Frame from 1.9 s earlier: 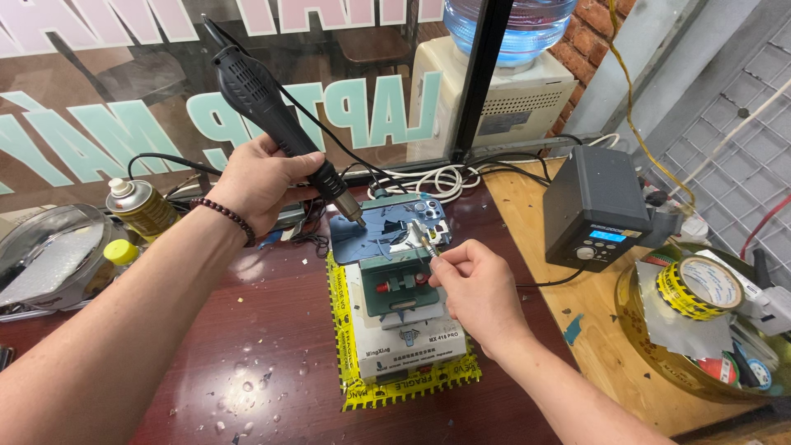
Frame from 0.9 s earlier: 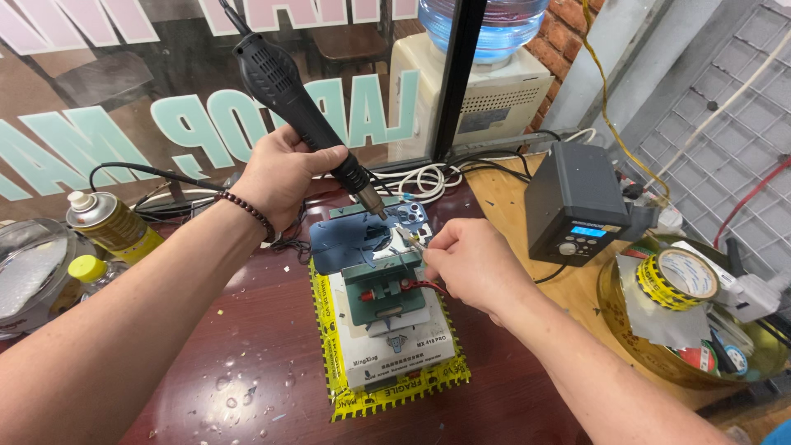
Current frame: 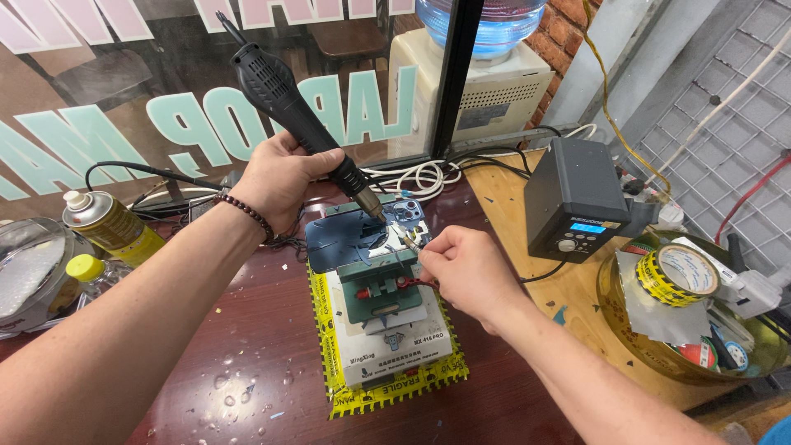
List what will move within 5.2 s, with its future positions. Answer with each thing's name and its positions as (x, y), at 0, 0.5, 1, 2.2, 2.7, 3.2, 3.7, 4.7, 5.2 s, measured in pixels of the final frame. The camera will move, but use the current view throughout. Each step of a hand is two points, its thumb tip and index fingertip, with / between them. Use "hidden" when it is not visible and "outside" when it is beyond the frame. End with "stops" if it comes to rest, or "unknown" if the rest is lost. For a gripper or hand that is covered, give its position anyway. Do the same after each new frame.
left hand: (338, 152)/(334, 145) (325, 143)/(319, 138) (335, 147)/(331, 142) (331, 143)/(326, 136) (336, 143)/(331, 139) (336, 150)/(333, 140) (342, 147)/(337, 136) stops

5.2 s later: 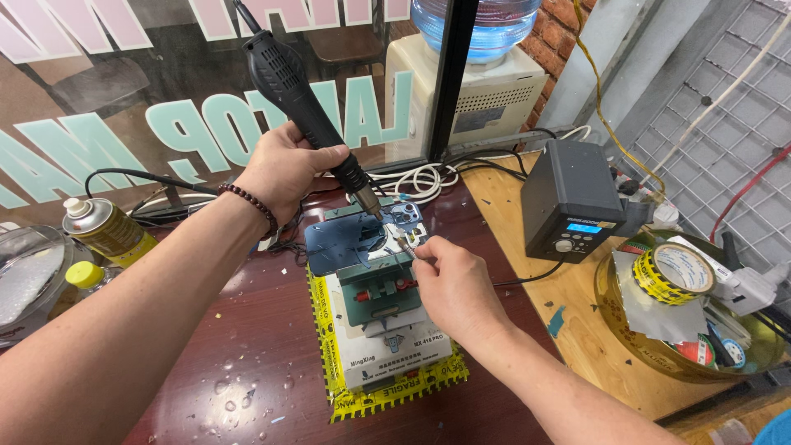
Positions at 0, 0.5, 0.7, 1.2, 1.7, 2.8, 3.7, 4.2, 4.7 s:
black hot air gun: (309, 122) (307, 121) (308, 122) (308, 122) (302, 125) (304, 126) (244, 143) (242, 142) (299, 118)
left hand: (343, 151)/(337, 140) (340, 150)/(334, 139) (342, 151)/(336, 139) (342, 151)/(337, 139) (337, 150)/(331, 141) (337, 152)/(333, 143) (281, 166)/(277, 162) (278, 164)/(276, 158) (336, 140)/(328, 132)
right hand: (418, 263)/(419, 258) (418, 261)/(416, 257) (417, 259)/(415, 258) (419, 257)/(413, 263) (424, 255)/(430, 256) (413, 258)/(424, 262) (425, 250)/(434, 259) (432, 254)/(433, 247) (418, 256)/(419, 252)

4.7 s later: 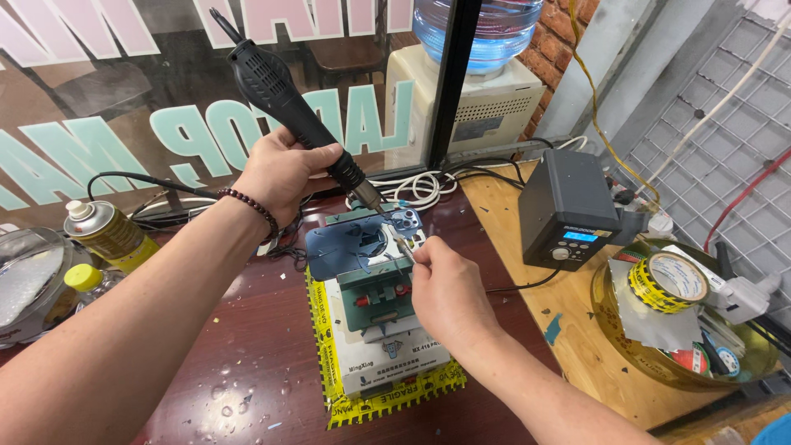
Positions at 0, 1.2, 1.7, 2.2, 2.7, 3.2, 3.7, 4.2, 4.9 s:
black hot air gun: (302, 125) (303, 130) (294, 125) (295, 132) (288, 131) (291, 137) (282, 136) (284, 141) (286, 142)
thin metal scraper knife: (404, 248) (400, 242) (417, 238) (400, 243) (408, 241) (402, 239) (409, 250) stops
left hand: (337, 147)/(330, 139) (339, 152)/(331, 144) (328, 142)/(321, 136) (333, 155)/(324, 148) (321, 148)/(314, 142) (324, 157)/(318, 152) (315, 155)/(312, 154) (315, 157)/(312, 157) (320, 159)/(317, 160)

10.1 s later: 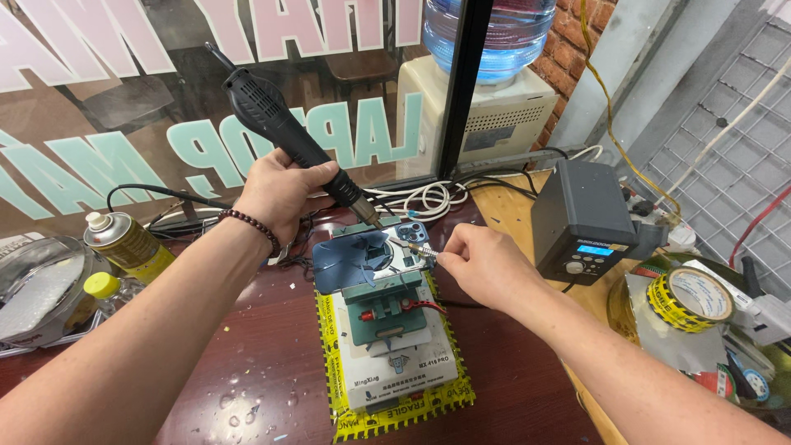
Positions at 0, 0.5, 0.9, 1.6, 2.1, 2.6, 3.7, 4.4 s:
black hot air gun: (299, 146) (302, 150) (298, 148) (300, 153) (287, 155) (260, 188) (337, 156) (339, 155)
thin metal scraper knife: (423, 251) (419, 249) (418, 245) (417, 249) (433, 247) (453, 284) (454, 260) (447, 259)
left hand: (334, 164)/(326, 159) (335, 172)/(330, 166) (333, 170)/(327, 165) (332, 175)/(326, 168) (318, 176)/(317, 172) (283, 212)/(279, 205) (370, 177)/(356, 168) (375, 184)/(360, 171)
right hand: (444, 258)/(456, 260) (435, 253)/(449, 255) (436, 251)/(446, 252) (435, 257)/(446, 260) (451, 258)/(459, 264) (441, 307)/(456, 312) (478, 275)/(474, 266) (468, 273)/(466, 266)

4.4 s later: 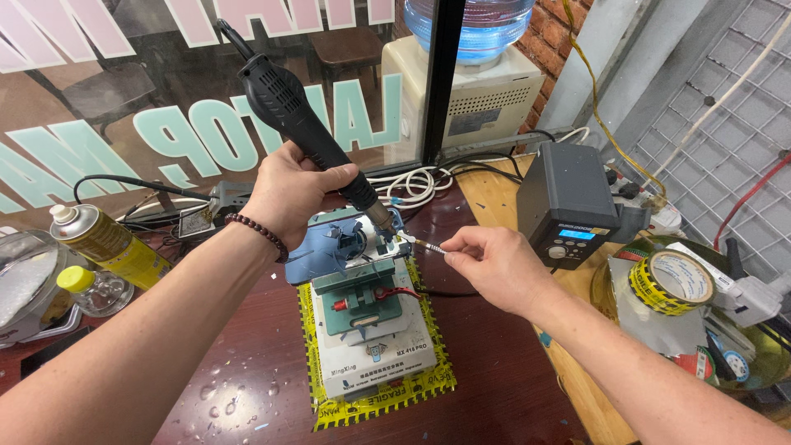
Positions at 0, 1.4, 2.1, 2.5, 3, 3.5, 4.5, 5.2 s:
black hot air gun: (314, 141) (305, 148) (306, 151) (309, 148) (288, 147) (304, 148) (291, 150) (304, 151)
left hand: (352, 171)/(337, 157) (341, 167)/(330, 160) (340, 170)/(330, 163) (344, 168)/(332, 159) (324, 163)/(313, 156) (339, 169)/(326, 159) (329, 168)/(317, 162) (339, 168)/(327, 161)
right hand: (450, 260)/(449, 253) (459, 255)/(457, 247) (457, 244)/(452, 241) (446, 259)/(442, 259) (445, 261)/(447, 255) (438, 263)/(441, 259) (440, 265)/(441, 259) (441, 264)/(435, 264)

